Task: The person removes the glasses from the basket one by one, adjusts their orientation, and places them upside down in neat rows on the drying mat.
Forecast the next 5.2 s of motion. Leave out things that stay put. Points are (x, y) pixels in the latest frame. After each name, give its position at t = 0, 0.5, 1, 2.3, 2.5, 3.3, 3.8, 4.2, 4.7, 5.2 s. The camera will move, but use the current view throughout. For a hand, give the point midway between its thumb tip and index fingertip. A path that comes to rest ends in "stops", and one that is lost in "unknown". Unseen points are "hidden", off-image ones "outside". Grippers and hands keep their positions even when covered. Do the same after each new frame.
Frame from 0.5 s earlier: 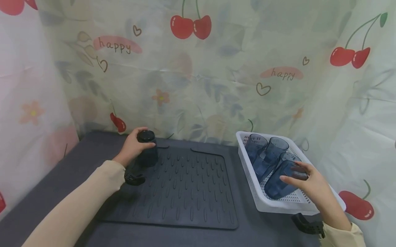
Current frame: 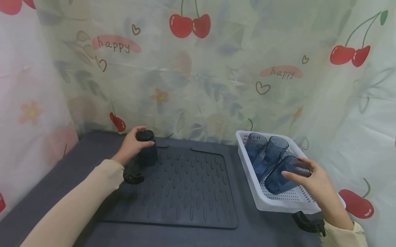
blue translucent drinking glass: (286, 176) (288, 171) (288, 164) (259, 154) (253, 155) (233, 161) (223, 165) (217, 166) (215, 168) (212, 169)
left hand: (152, 134) (151, 130) (149, 122) (167, 133) (172, 137) (189, 152) (195, 159) (199, 165) (201, 167) (202, 168)
right hand: (287, 162) (291, 157) (295, 152) (269, 147) (264, 149) (245, 154) (236, 157) (231, 159) (227, 161) (226, 161)

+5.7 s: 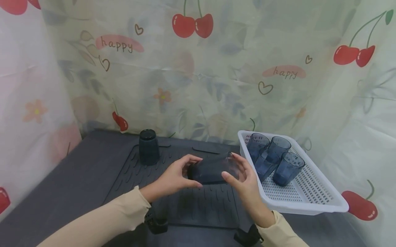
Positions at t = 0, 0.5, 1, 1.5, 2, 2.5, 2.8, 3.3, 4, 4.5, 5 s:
blue translucent drinking glass: (213, 169) (211, 169) (202, 171) (188, 167) (185, 155) (186, 142) (185, 139) (185, 142) (185, 149) stops
left hand: (203, 170) (198, 166) (195, 152) (192, 148) (192, 140) (193, 127) (191, 126) (191, 129) (191, 135) stops
right hand: (226, 161) (225, 167) (216, 180) (211, 205) stops

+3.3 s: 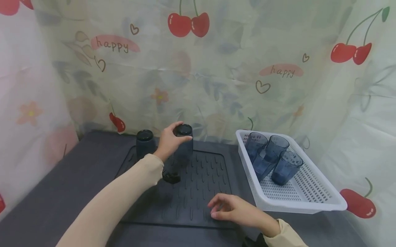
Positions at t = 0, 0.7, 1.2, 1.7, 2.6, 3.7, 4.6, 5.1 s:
left hand: (188, 129) (189, 135) stops
right hand: (210, 208) (210, 208) (209, 208) (209, 208) (216, 190) (261, 153) (296, 136) (298, 135)

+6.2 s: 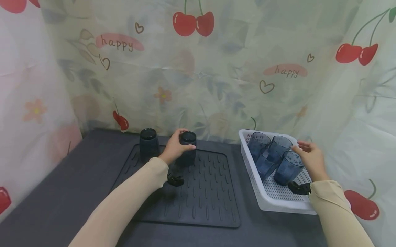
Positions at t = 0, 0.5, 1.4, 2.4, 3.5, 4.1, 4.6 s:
blue translucent drinking glass: (289, 168) (289, 168) (289, 168) (289, 168) (290, 170) (291, 175) (294, 176)
right hand: (291, 143) (288, 145) (284, 150) (285, 155) (286, 158) (288, 163) (292, 163)

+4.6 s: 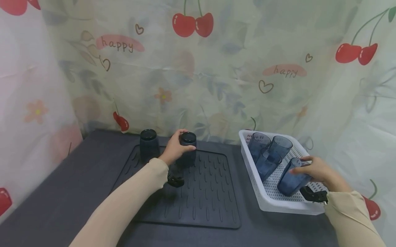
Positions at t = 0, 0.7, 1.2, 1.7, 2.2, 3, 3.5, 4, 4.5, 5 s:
blue translucent drinking glass: (295, 176) (301, 171) (305, 166) (306, 160) (299, 153) (271, 149) (252, 154) (236, 161) (227, 164) (224, 166)
left hand: (192, 138) (192, 138) (192, 138) (191, 134) (189, 128) (197, 136) (205, 146) (210, 156) (213, 161) (212, 165)
right hand: (292, 163) (304, 157) (312, 152) (316, 149) (310, 143) (281, 142) (263, 147) (248, 153) (240, 156) (238, 158)

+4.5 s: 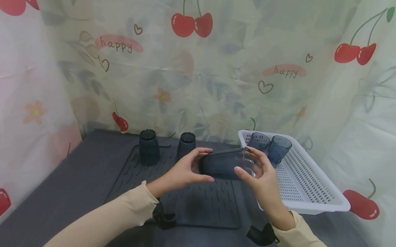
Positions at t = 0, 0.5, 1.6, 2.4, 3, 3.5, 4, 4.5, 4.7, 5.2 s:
blue translucent drinking glass: (227, 164) (224, 166) (221, 165) (216, 169) (205, 164) (202, 162) (207, 153) (211, 146) stops
left hand: (213, 162) (212, 165) (207, 154) (209, 150) (203, 146) (204, 145) (212, 138) (220, 133) (221, 133) (220, 136)
right hand: (239, 156) (238, 158) (233, 164) (225, 175) (219, 193) (216, 204) (215, 206) stops

